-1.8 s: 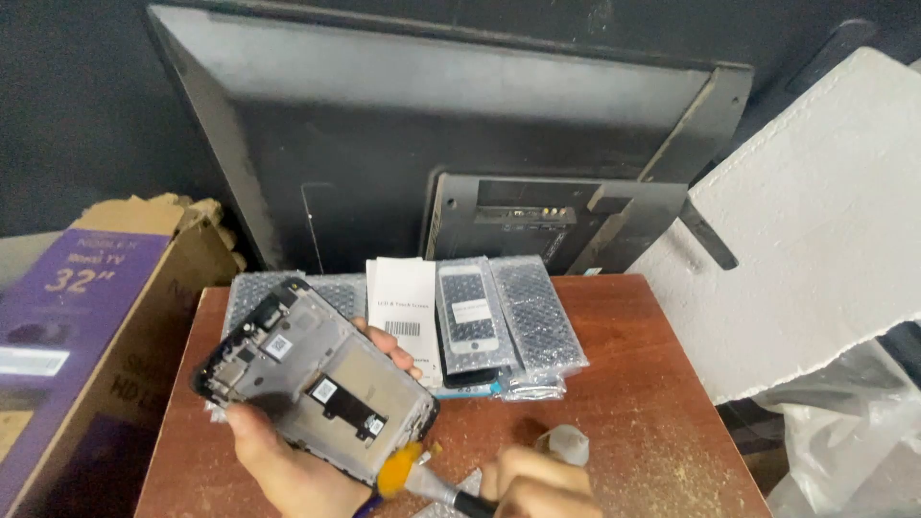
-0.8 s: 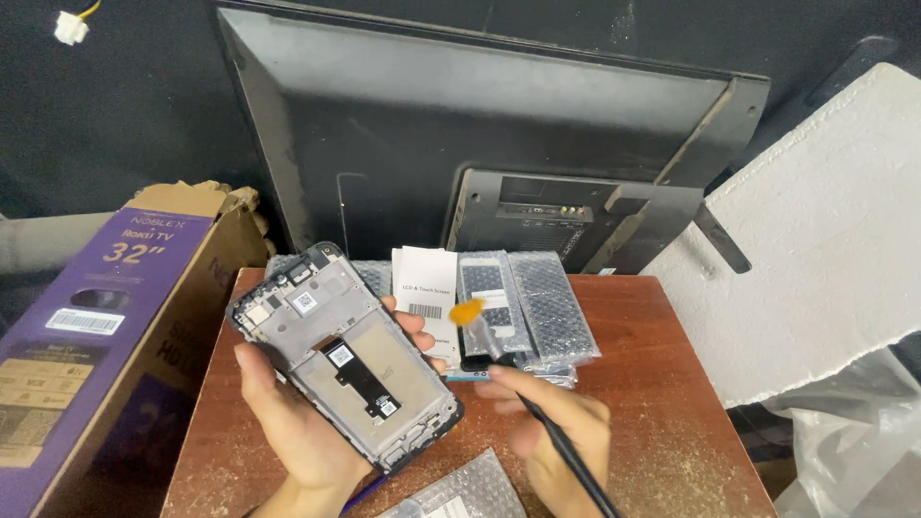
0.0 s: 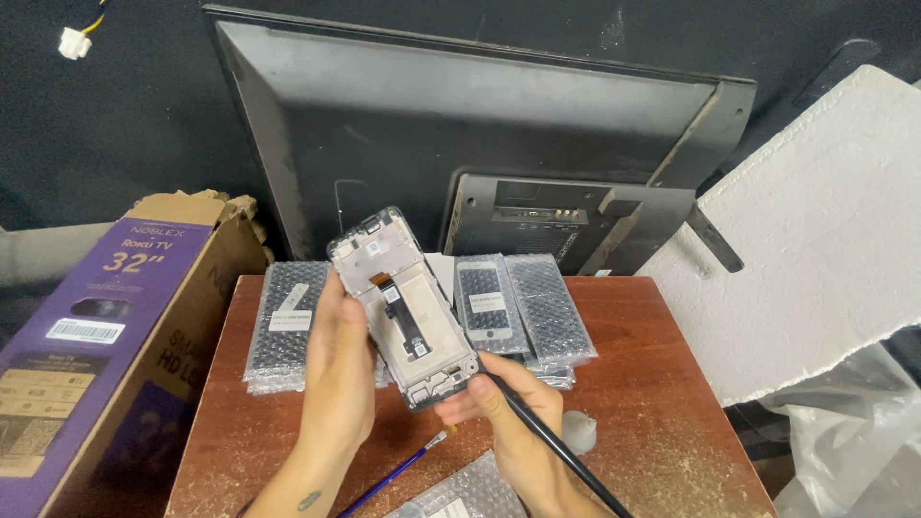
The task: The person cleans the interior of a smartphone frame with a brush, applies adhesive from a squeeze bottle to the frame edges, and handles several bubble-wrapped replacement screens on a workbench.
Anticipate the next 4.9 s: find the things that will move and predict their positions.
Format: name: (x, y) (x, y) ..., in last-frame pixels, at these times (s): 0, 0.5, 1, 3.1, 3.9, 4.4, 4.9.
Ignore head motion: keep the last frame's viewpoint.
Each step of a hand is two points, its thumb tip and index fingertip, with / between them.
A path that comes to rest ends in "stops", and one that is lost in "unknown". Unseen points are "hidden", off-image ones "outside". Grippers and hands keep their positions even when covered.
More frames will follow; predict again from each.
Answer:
cracked phone screen assembly with short flex cable: (404, 309) (387, 326) (445, 348) (197, 412) (496, 416) (554, 479) (556, 484)
black-handled brush with orange bristles: (544, 435) (469, 476) (523, 432) hidden (367, 409) stops
bubble-wrap sleeve with barcode label: (460, 499) (460, 499) (460, 499) (450, 458) hidden hidden (494, 497)
left hand: (350, 302)/(354, 248) (344, 336)/(426, 263) (409, 346)/(500, 324) outside/(238, 416) outside/(489, 356) outside/(569, 475) outside
right hand: (476, 379)/(469, 350) (467, 503)/(448, 491) (529, 447)/(503, 440) (463, 501)/(451, 406) unknown

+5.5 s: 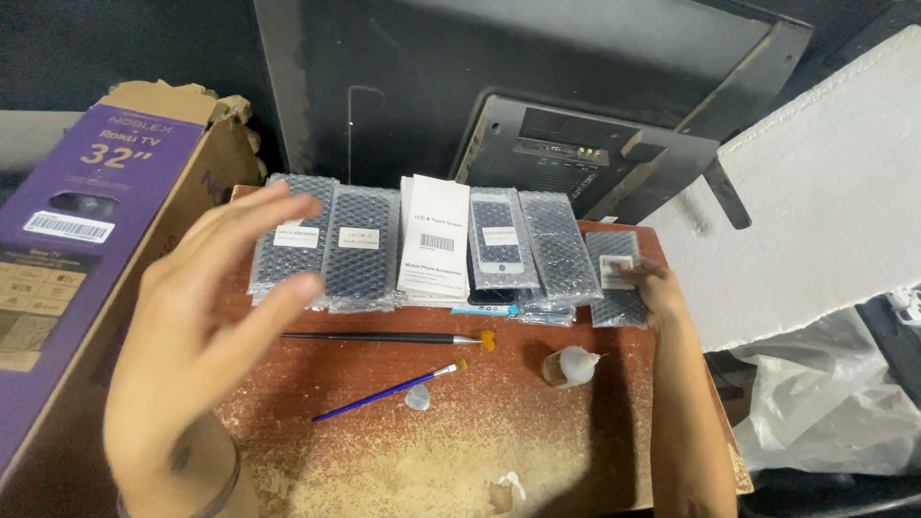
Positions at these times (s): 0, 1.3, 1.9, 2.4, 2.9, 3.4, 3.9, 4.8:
bubble-wrap sleeve with white label: (360, 245) (377, 212) (581, 308) (548, 344) (619, 336) (513, 354) (458, 427) (461, 425)
phone screen assembly with long flex cable: hidden (377, 215) (579, 308) (547, 344) (502, 359) (456, 343) (504, 360) (510, 334)
left hand: (315, 285)/(310, 209) (373, 227)/(361, 195) (508, 291)/(521, 297) (503, 386)/(513, 360) (444, 390)/(439, 389) (377, 360)/(393, 350) (424, 391)/(441, 379) (474, 308)/(496, 312)
right hand: (623, 265)/(623, 262) (601, 268)/(607, 241) (662, 273)/(658, 279) (599, 312)/(601, 307) (753, 325)/(730, 331) (567, 313)/(555, 292) (517, 412)/(489, 335) (573, 323)/(561, 279)

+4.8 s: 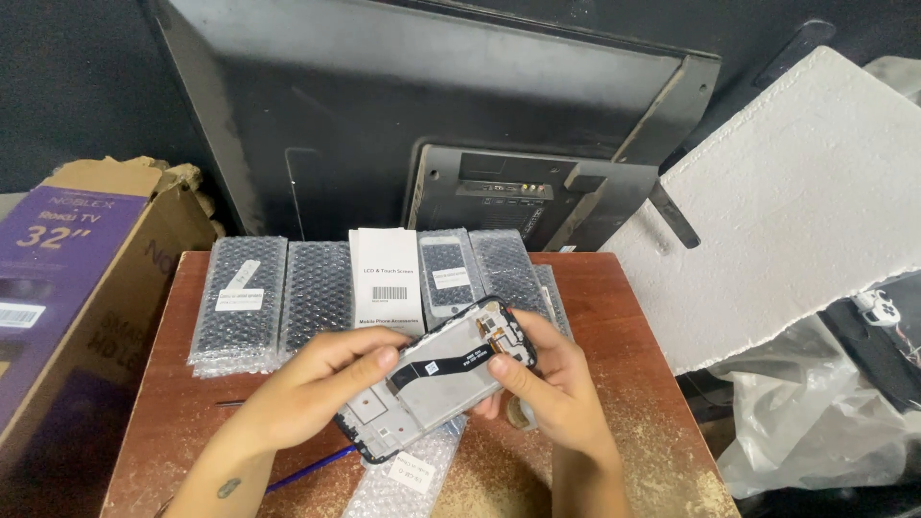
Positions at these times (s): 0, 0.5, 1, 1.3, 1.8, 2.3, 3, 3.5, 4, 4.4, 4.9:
phone screen assembly with long flex cable: (435, 380) (419, 403) (416, 412) (417, 406) (421, 381) (430, 351) (424, 358) (417, 369) (409, 374) (402, 364) (269, 353)
left hand: (394, 357)/(423, 358) (396, 387)/(409, 410) (377, 392)/(415, 408) (373, 386)/(419, 393) (361, 364)/(406, 365) (363, 338)/(372, 370) (356, 355)/(356, 382) (348, 373)/(342, 401) (337, 364)/(321, 402) (308, 355)/(337, 343) (247, 356)/(334, 300)
right hand: (494, 363)/(484, 319) (486, 383)/(476, 339) (493, 384)/(485, 340) (495, 378)/(483, 342) (498, 356)/(485, 313) (482, 366)/(496, 314) (482, 373)/(485, 317) (479, 374)/(476, 323) (480, 371)/(476, 318) (469, 369)/(468, 319) (392, 440)/(406, 400)

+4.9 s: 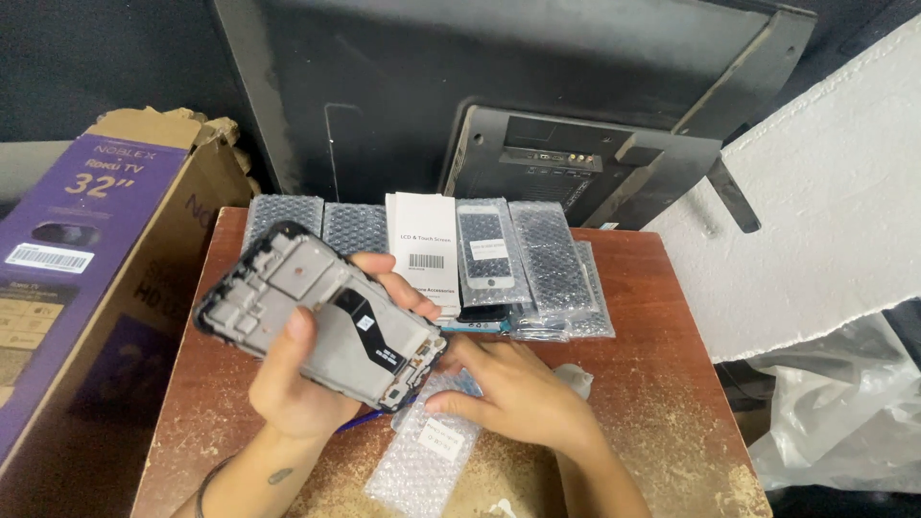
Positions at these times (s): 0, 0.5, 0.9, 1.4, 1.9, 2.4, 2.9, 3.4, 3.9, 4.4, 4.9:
bubble-wrap sleeve with white label: (429, 443) (433, 452) (456, 469) stops
phone screen assembly with long flex cable: (322, 317) (255, 289) (257, 292) (263, 286) (255, 292) (281, 297) (341, 320) (369, 312) (388, 321) (390, 312) (408, 326)
small grey pry pick: hidden (402, 419) (402, 419) (402, 414) (413, 419) (425, 365) (378, 370) (394, 350) (399, 363) (408, 344) (448, 326)
left hand: (301, 318)/(388, 264) (164, 277)/(334, 233) (126, 285)/(346, 237) (139, 266)/(350, 233) (132, 270)/(345, 240) (161, 276)/(371, 243) (256, 364)/(414, 266) (301, 344)/(435, 261) (327, 346)/(450, 272) (332, 336)/(452, 267) (364, 364)/(462, 279)
right hand: (431, 409)/(445, 369) (435, 493)/(418, 411) (428, 444)/(440, 413) (400, 434)/(404, 411) (412, 443)/(412, 408) (435, 373)/(434, 366) (393, 381)/(398, 363) (406, 355)/(407, 347) (414, 366)/(417, 356) (416, 358)/(418, 353) (448, 340)/(467, 323)

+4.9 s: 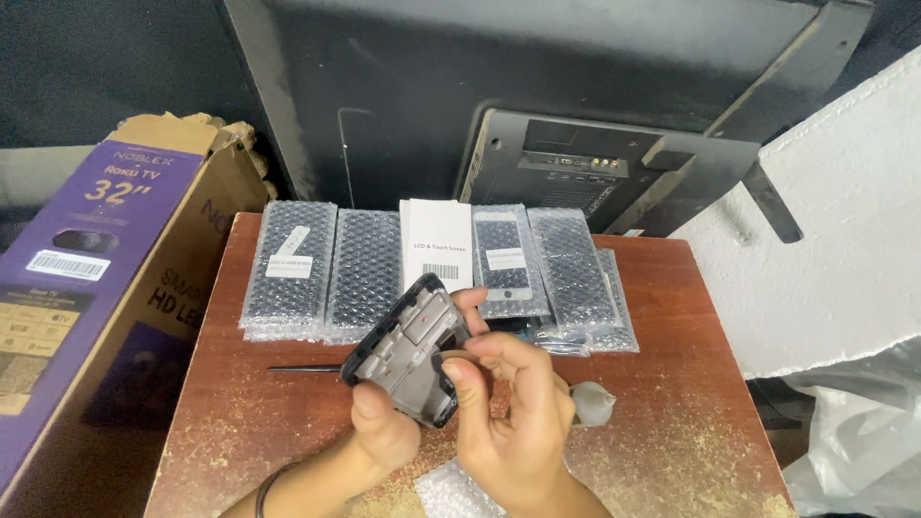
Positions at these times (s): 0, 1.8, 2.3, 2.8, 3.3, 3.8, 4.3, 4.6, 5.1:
black-handled brush with orange bristles: (314, 368) (314, 368) (314, 368) (314, 368) (314, 368) (314, 368) (314, 368) (390, 382) (605, 349)
phone screen assembly with long flex cable: (412, 350) (297, 332) (392, 355) (482, 407) (480, 414) (448, 392) (339, 321) (334, 327) (327, 296)
small grey pry pick: (452, 355) (359, 438) (362, 434) stops
translucent squeeze bottle: (590, 404) (590, 404) (587, 402) (571, 395) (553, 394) (607, 408) (599, 399) stops
left hand: (361, 396)/(472, 297) (175, 312)/(366, 259) (308, 301)/(458, 292) (430, 305)/(528, 337) (434, 310)/(533, 345) (390, 290)/(503, 322) (237, 248)/(376, 247) (234, 253)/(368, 253) (219, 233)/(372, 218)
right hand: (455, 365)/(475, 348) (380, 324)/(390, 298) (555, 405)/(600, 374) (525, 414)/(585, 350) (520, 430)/(564, 354) (553, 446)/(599, 370) (585, 422)/(657, 372) (464, 395)/(470, 386) (587, 393)/(592, 390)

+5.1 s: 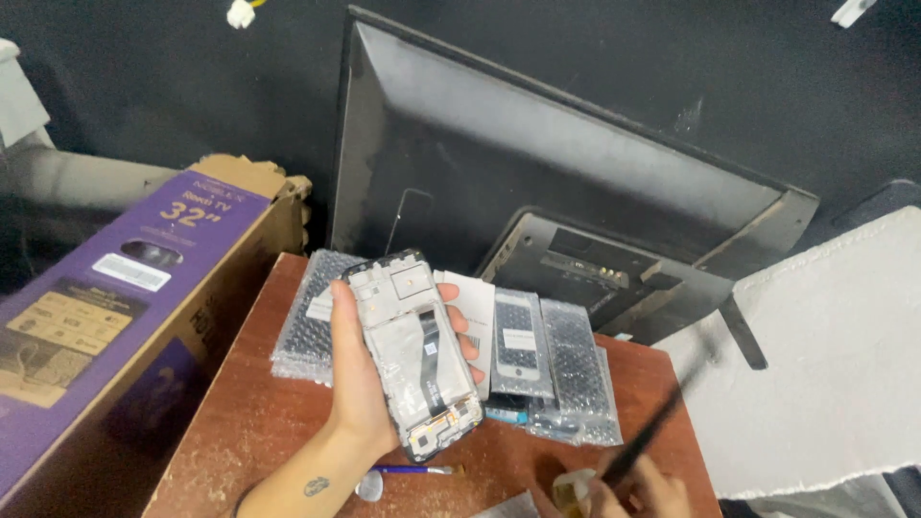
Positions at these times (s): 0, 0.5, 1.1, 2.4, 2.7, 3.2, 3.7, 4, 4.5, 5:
black-handled brush with orange bristles: (645, 436) (642, 422) (646, 434) (623, 463) (643, 472) (668, 470) (651, 443) (713, 427) (694, 452) (754, 428)
phone screen assembly with long flex cable: (410, 354) (483, 405) (486, 394) (492, 399) (496, 398) (500, 389) (504, 397) (512, 399) (549, 401) (556, 402)
left hand: (339, 286)/(457, 297) (448, 342)/(522, 363) (453, 341)/(524, 357) (454, 373)/(532, 362) (465, 366)/(537, 361) (467, 359)/(539, 354) (468, 371)/(540, 360) (488, 385)/(549, 368) (522, 410)/(567, 409) (538, 425)/(573, 378)
right hand: (591, 485)/(595, 483) (540, 441)/(528, 439) (533, 440)/(526, 463) (526, 480)/(518, 474) (529, 483)/(522, 483) (545, 473)/(538, 470) (548, 475)/(539, 456) (593, 471)/(570, 470) (583, 481)/(563, 482) (623, 485)/(597, 475)

